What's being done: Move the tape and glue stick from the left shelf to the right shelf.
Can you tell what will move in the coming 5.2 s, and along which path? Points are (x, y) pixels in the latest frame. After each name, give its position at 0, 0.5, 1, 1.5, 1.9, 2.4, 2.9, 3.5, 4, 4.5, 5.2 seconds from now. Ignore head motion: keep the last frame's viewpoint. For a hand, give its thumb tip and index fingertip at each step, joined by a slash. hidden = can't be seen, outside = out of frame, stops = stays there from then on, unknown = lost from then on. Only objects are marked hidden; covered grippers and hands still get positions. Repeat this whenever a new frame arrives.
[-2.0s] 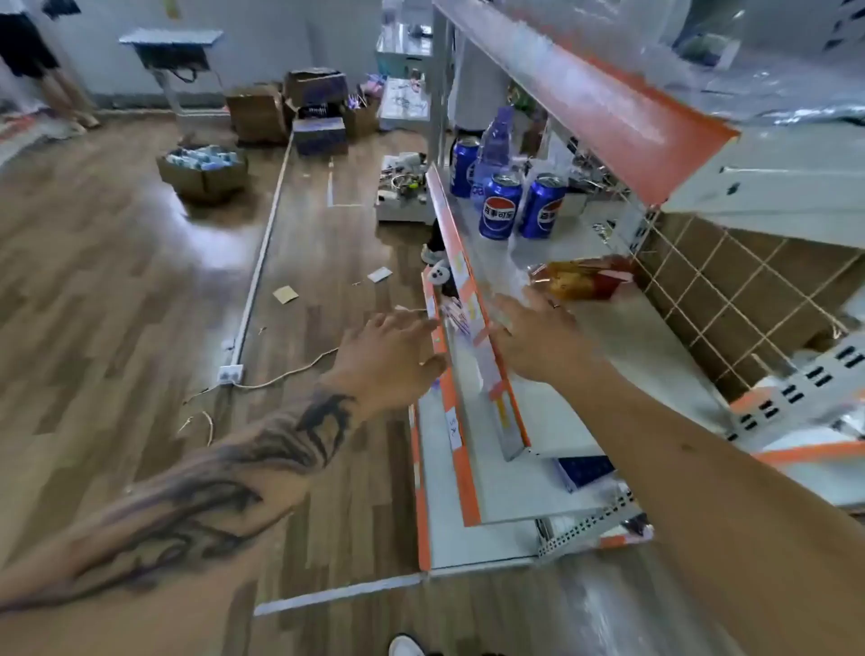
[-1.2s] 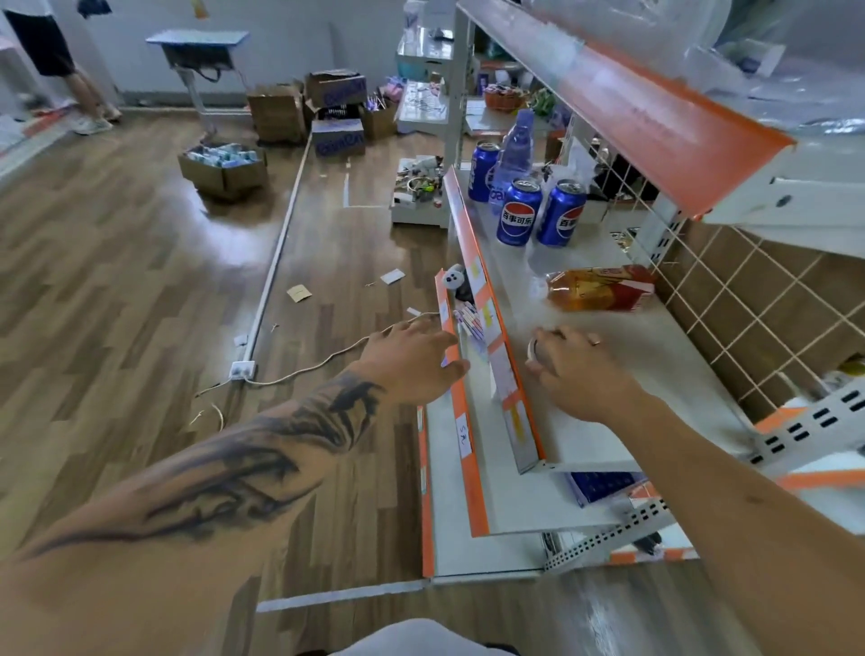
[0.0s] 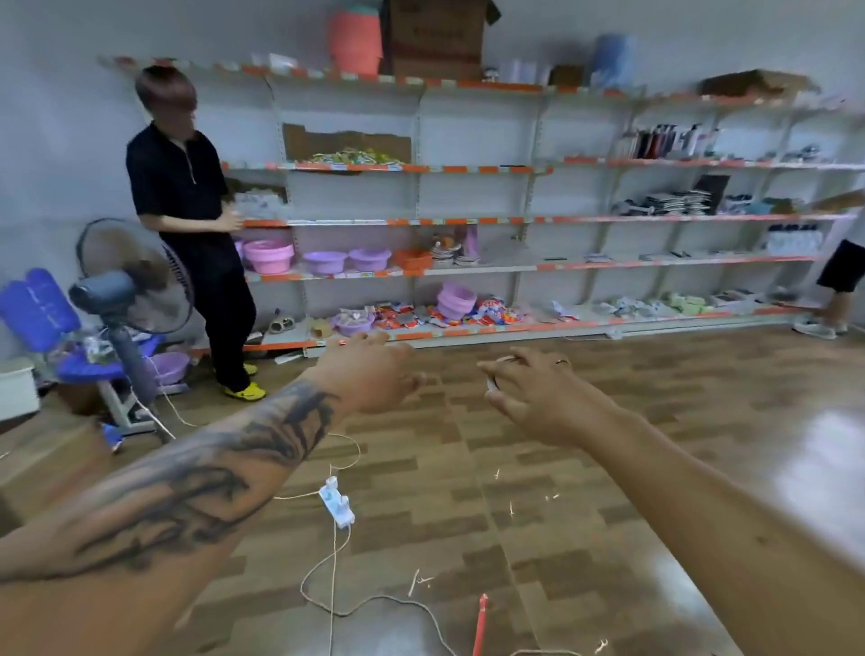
white tape roll with orange print: (496, 375) (502, 321) (520, 276) (479, 244) (461, 226) (460, 190) (462, 176) (463, 160) (484, 159) (491, 164) (493, 161)
left hand: (428, 372)/(415, 350) (457, 337)/(446, 325) (491, 290)/(480, 283) (459, 250)/(455, 243) (441, 230)/(437, 225) (439, 199)/(434, 195) (446, 179)/(443, 173) (452, 162)/(452, 156) (475, 163)/(473, 159) (485, 161)/(479, 163) (483, 166)/(480, 166)
right hand: (490, 390)/(479, 361) (497, 329)/(492, 316) (515, 284)/(513, 274) (477, 250)/(478, 247) (459, 232)/(460, 229) (456, 196)/(460, 197) (458, 180)/(462, 179) (462, 165)/(465, 164) (480, 163)/(483, 161) (489, 167)/(488, 168) (490, 162)/(491, 160)

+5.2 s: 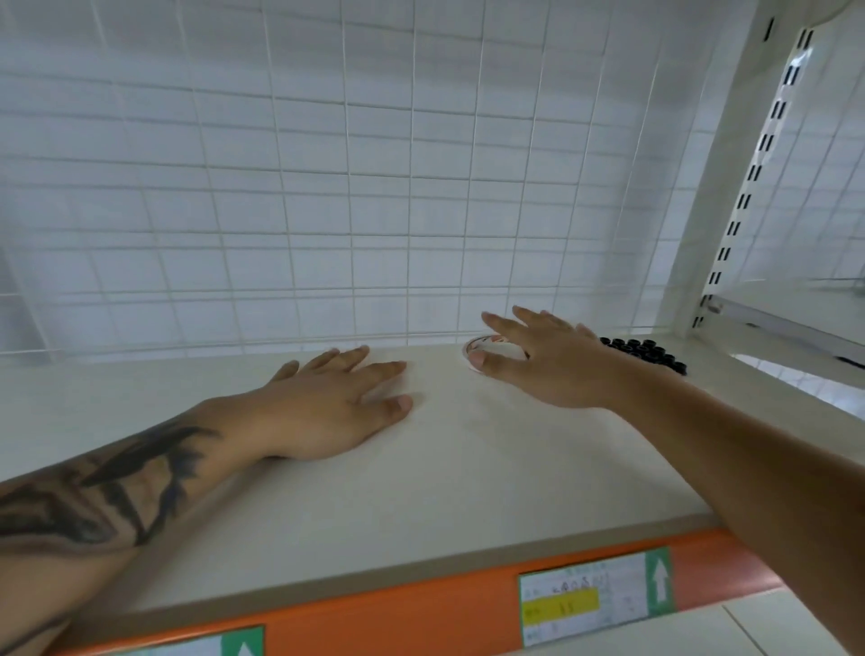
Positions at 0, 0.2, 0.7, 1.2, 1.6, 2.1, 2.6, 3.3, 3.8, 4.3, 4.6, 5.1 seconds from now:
white tape roll with orange print: outside outside outside outside outside outside outside outside outside outside (41, 368) (378, 359)
white tape roll with orange print: outside outside outside outside outside outside outside outside outside outside outside (225, 390)
left hand: (413, 398)/(406, 361) (492, 391)/(484, 342) (672, 376)/(671, 366) (632, 375)/(596, 341) (481, 393)/(442, 344) (427, 410)/(388, 368) (232, 436)/(236, 376) outside outside outside outside (244, 414)/(209, 411)
right hand: (474, 355)/(483, 313) (557, 381)/(560, 328) (618, 383)/(603, 357) (629, 368)/(625, 363) (503, 389)/(490, 346) (472, 388)/(466, 344) (307, 454)/(338, 384) outside outside outside outside/(66, 390) (368, 387)/(416, 376)

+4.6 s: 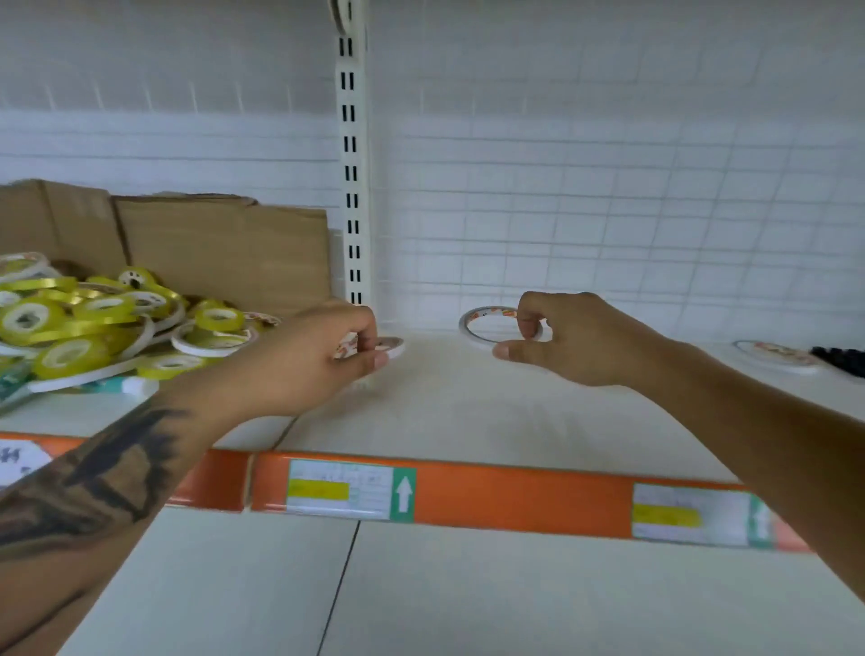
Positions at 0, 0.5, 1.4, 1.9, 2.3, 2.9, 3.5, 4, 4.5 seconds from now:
white tape roll with orange print: (497, 326) (719, 345) (778, 349) stops
white tape roll with orange print: (374, 348) (598, 352) (643, 377) (650, 379) (679, 385) (704, 361) (694, 350) (706, 350) (706, 350)
left hand: (392, 354)/(364, 359) (642, 371)/(625, 364) (718, 402)/(680, 362) (725, 402)/(675, 348) (759, 416)/(699, 338) (684, 409)/(618, 369) (680, 412)/(615, 368) (541, 361)/(492, 340) (121, 341)/(134, 321)
right hand: (496, 347)/(535, 339) (737, 363)/(769, 360) (786, 357)/(800, 350) (783, 346)/(771, 323) (754, 407)/(746, 403) (765, 391)/(720, 358) (733, 376)/(709, 345) (604, 376)/(574, 335) (226, 345)/(250, 322)

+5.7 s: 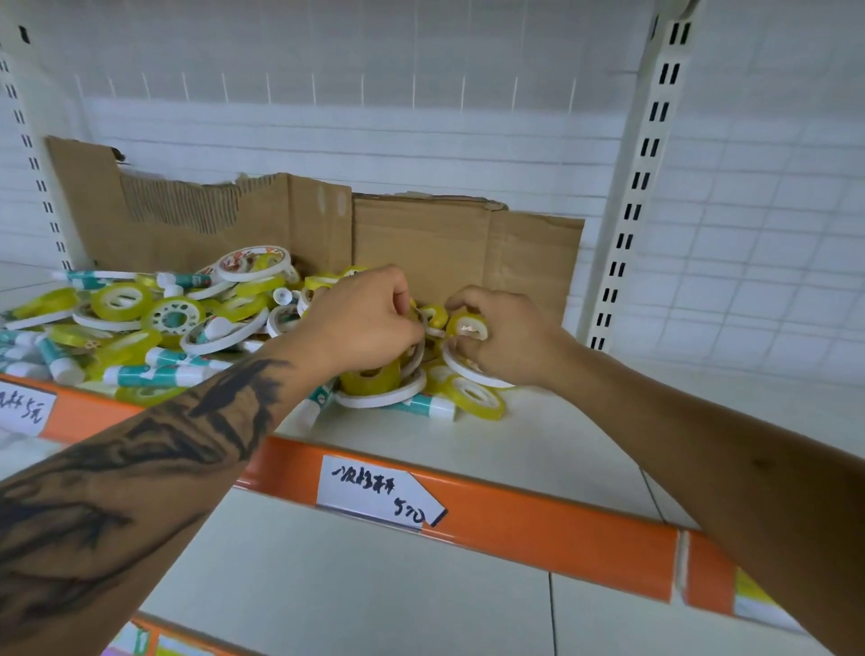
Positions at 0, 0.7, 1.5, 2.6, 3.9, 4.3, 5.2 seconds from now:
small yellow tape roll: (409, 318) (671, 356) (822, 430) (794, 416) (863, 392) stops
small yellow tape roll: (468, 327) (835, 385) outside outside hidden outside outside
left hand: (418, 322)/(405, 311) (761, 389)/(760, 343) outside outside/(852, 398) outside/(821, 387) outside outside
right hand: (451, 339)/(446, 309) (841, 409)/(818, 351) outside outside outside outside outside

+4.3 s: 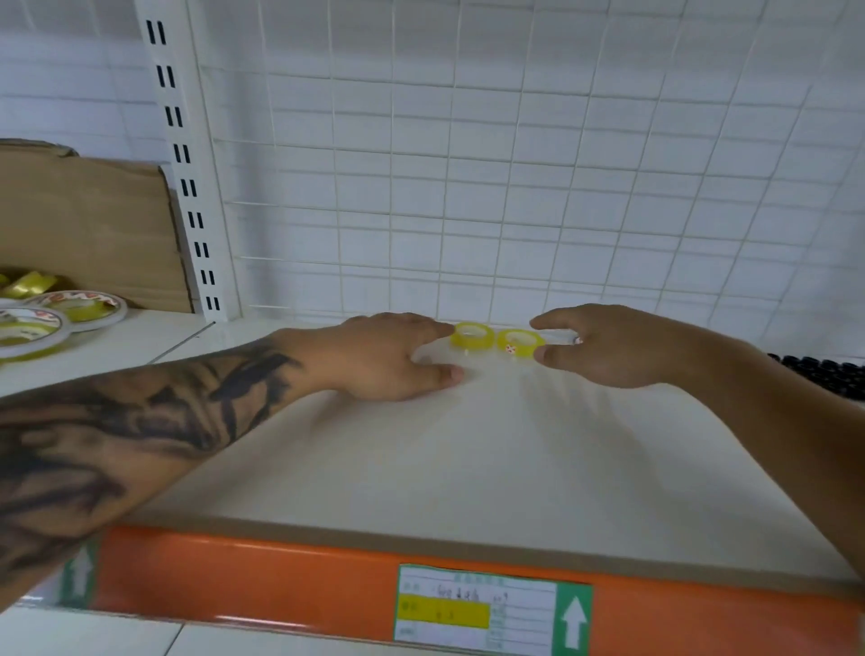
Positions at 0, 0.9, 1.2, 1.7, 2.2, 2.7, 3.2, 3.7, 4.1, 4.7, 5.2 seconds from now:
white tape roll with orange print: (24, 331) (24, 331) (24, 331) (24, 331) (24, 343) (18, 296) (192, 307) (493, 343) (550, 324) (643, 299) (697, 342)
white tape roll with orange print: (81, 310) (81, 310) (81, 310) (81, 310) (93, 311) (107, 281) (274, 297) (595, 324) (608, 424) (619, 423) (619, 423)
left hand: (462, 371)/(452, 323) (496, 366)/(473, 330) (345, 380)/(333, 336) outside outside outside (143, 330)/(124, 326) (491, 362)/(468, 361) (552, 343)/(533, 345) (641, 325)/(629, 294) (675, 501)/(671, 393)
right hand: (529, 349)/(526, 319) (531, 347)/(518, 322) (461, 359)/(448, 330) (77, 337)/(91, 303) (60, 337)/(85, 324) (79, 291)/(112, 292) (273, 325)/(302, 317) (622, 355)/(627, 344) (661, 458)/(642, 435) (693, 340)/(681, 319) (714, 364)/(727, 361)

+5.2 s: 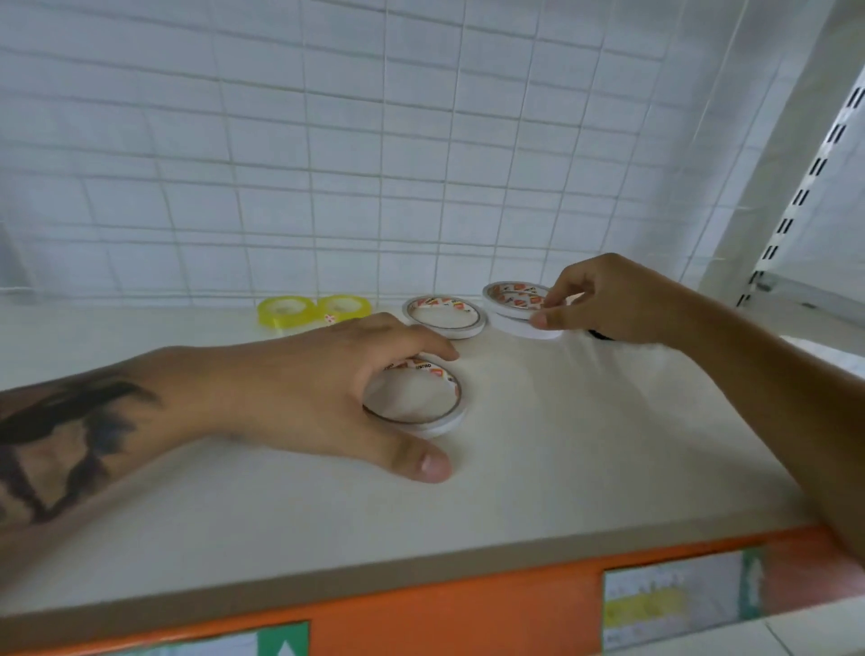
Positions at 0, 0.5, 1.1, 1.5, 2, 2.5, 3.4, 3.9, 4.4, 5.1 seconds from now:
white tape roll with orange print: (412, 395) (398, 395) (437, 285) (448, 306) stops
small yellow tape roll: outside outside outside outside outside outside outside outside outside (131, 365)
small yellow tape roll: outside outside outside outside outside outside outside outside outside (204, 388)
left hand: (443, 478)/(470, 353) (413, 444)/(432, 341) (468, 316)/(430, 260) (479, 325)/(438, 286) (477, 327)/(447, 272) (267, 404)/(270, 328) outside outside outside (129, 397)/(127, 363)
right hand: (533, 318)/(546, 314) (533, 330)/(548, 321) (509, 401)/(492, 312) (519, 429)/(492, 358) (520, 428)/(493, 360) (400, 441)/(391, 345) outside outside outside (135, 435)/(198, 384)

